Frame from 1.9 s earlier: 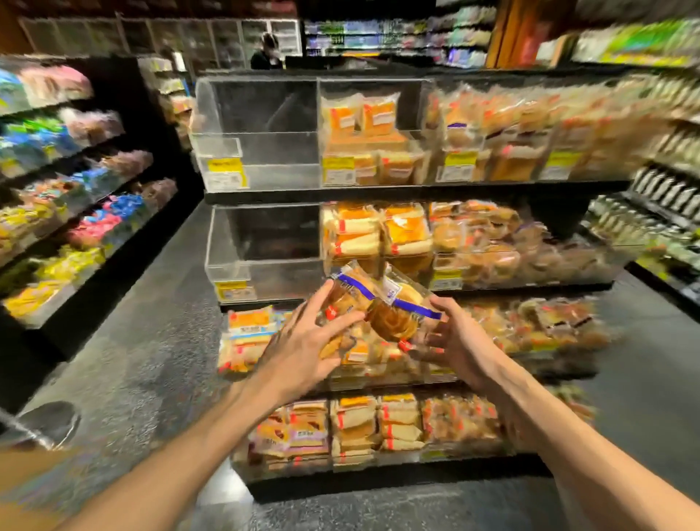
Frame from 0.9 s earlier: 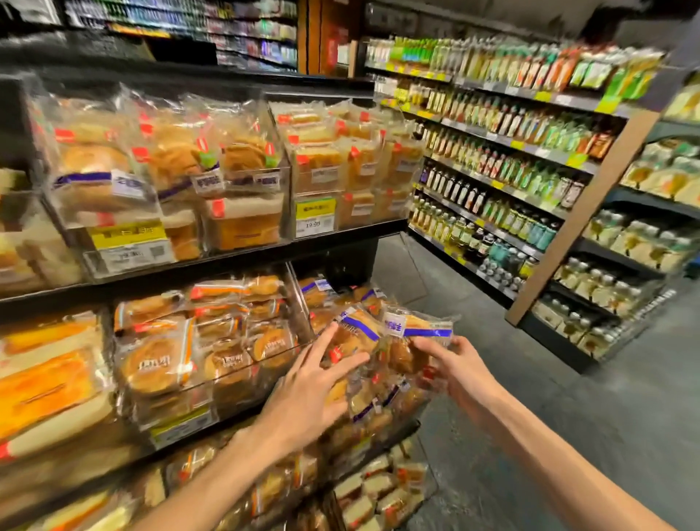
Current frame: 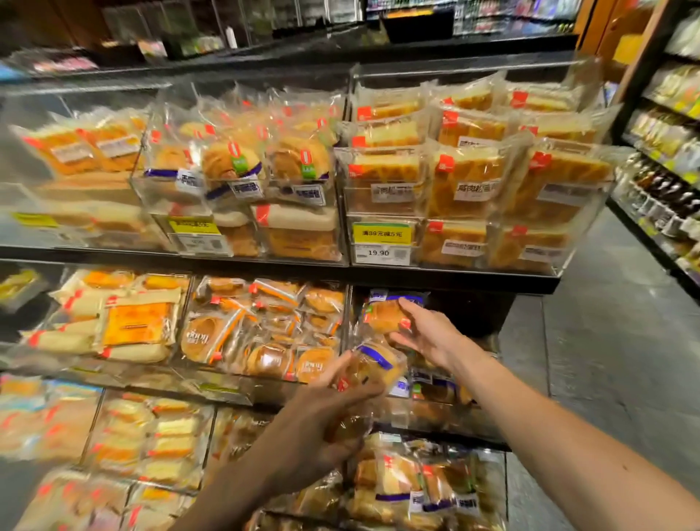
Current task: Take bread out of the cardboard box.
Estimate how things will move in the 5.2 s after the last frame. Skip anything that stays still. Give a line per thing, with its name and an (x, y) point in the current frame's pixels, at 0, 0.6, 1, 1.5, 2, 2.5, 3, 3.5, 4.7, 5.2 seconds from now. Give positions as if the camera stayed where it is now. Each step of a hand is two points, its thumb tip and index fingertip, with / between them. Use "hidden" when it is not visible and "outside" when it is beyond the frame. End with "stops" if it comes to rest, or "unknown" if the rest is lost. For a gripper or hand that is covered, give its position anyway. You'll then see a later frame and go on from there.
round bread pack with blue stripe: (374, 367) (358, 372) (380, 364) (458, 369) (455, 337) (433, 339) (436, 340) (439, 333) stops
round bread pack with blue stripe: (352, 422) (332, 420) (348, 416) (408, 438) (403, 410) (395, 399) (397, 380) (443, 378) (471, 334) (469, 338)
left hand: (367, 442)/(390, 392) (351, 438)/(375, 391) (365, 425)/(399, 384) (400, 425)/(457, 393) (397, 449)/(420, 405) (388, 447)/(409, 396) (425, 404)/(412, 357) (442, 354)/(441, 366) (428, 344)/(432, 339) (422, 345)/(432, 336)
right hand: (395, 304)/(394, 311) (393, 304)/(402, 320) (416, 298)/(428, 325) (470, 360)/(471, 363) (455, 343)/(473, 340) (437, 338)/(457, 341) (445, 341)/(468, 337) (448, 381)/(456, 368) (486, 347)/(480, 319) (469, 356)/(484, 316)

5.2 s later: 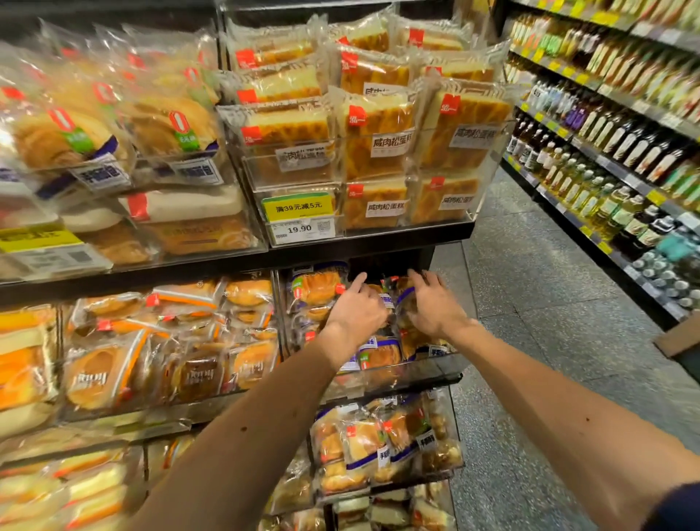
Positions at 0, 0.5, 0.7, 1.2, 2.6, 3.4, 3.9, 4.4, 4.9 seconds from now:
left hand: (363, 314)/(371, 302) (127, 331)/(132, 288) outside unknown
right hand: (408, 313)/(414, 271) (178, 370)/(191, 318) outside unknown

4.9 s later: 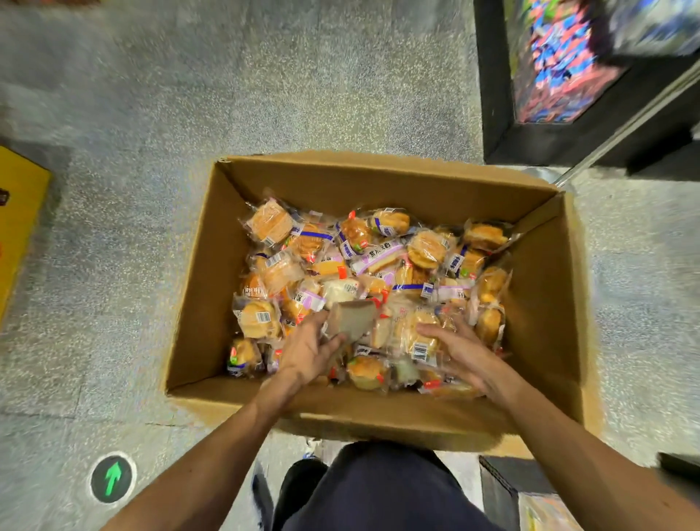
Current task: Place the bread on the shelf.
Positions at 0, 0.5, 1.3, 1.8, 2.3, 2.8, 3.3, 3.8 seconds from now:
round bread pack with blue stripe: (417, 334) (502, 453) hidden hidden hidden hidden hidden hidden
sandwich bread pack with purple label: (352, 319) (408, 411) hidden hidden hidden outside outside outside
sandwich bread pack with purple label: (370, 332) (447, 403) hidden hidden outside outside outside outside
left hand: (346, 333)/(335, 319) (363, 400)/(398, 413) unknown
right hand: (417, 330)/(428, 309) (511, 455)/(495, 429) unknown

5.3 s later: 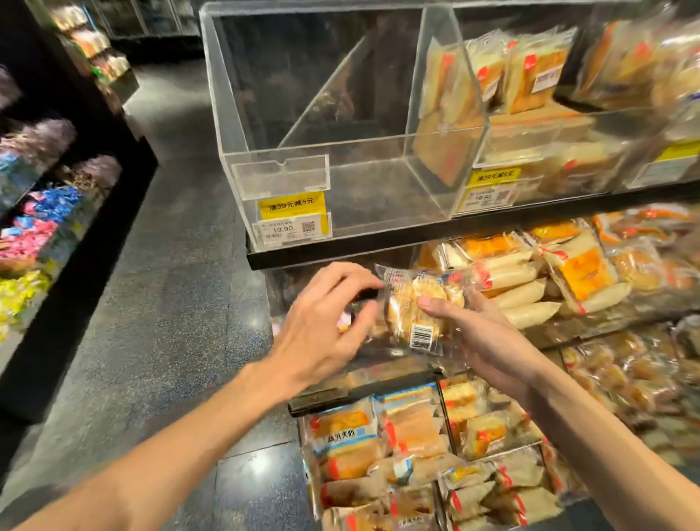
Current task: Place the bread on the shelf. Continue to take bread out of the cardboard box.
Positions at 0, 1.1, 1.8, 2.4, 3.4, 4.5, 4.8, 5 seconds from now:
round bread pack with blue stripe: (416, 311) outside outside outside outside hidden hidden hidden
round bread pack with blue stripe: (451, 298) outside outside outside outside outside outside outside
left hand: (374, 301)/(378, 281) outside outside outside outside outside outside outside
right hand: (422, 306)/(428, 284) outside outside outside outside outside outside outside

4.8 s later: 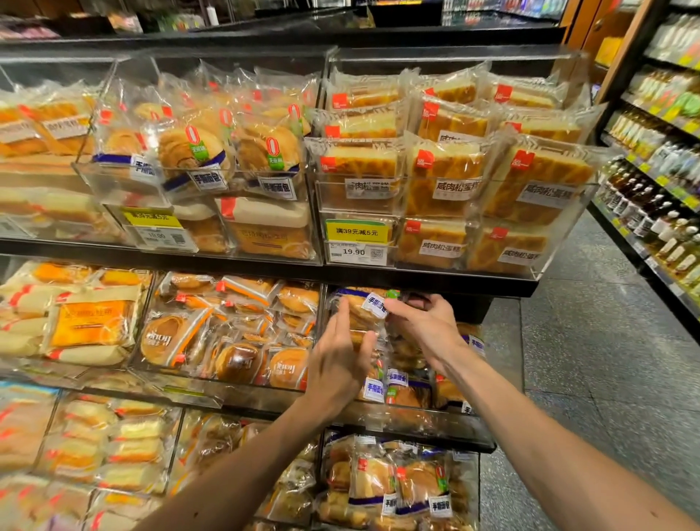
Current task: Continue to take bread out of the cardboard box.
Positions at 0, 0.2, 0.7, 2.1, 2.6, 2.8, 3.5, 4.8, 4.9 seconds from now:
left hand: (373, 329)/(343, 291) (362, 321)/(341, 301) (347, 307)/(347, 295) unknown
right hand: (383, 302)/(406, 295) (372, 308)/(403, 292) (376, 309)/(389, 294) unknown

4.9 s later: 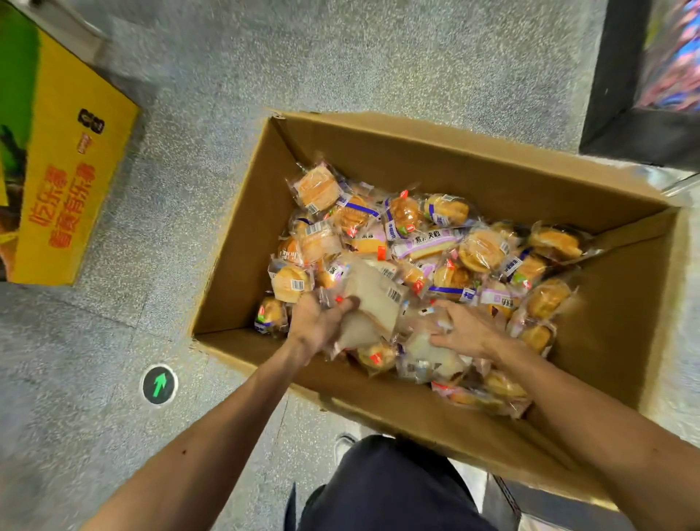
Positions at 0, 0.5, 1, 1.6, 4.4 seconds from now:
white sandwich pack with blue label: (374, 293) (383, 285) (479, 468) hidden hidden
white sandwich pack with blue label: (357, 331) (322, 322) (342, 422) hidden hidden
bunch of white sandwich packs: (430, 350) (462, 287) (529, 527) hidden hidden
left hand: (357, 301)/(345, 301) (335, 295)/(337, 280) (410, 441)/(413, 393) unknown
right hand: (428, 340)/(430, 303) (455, 290)/(454, 283) outside/(516, 518) unknown

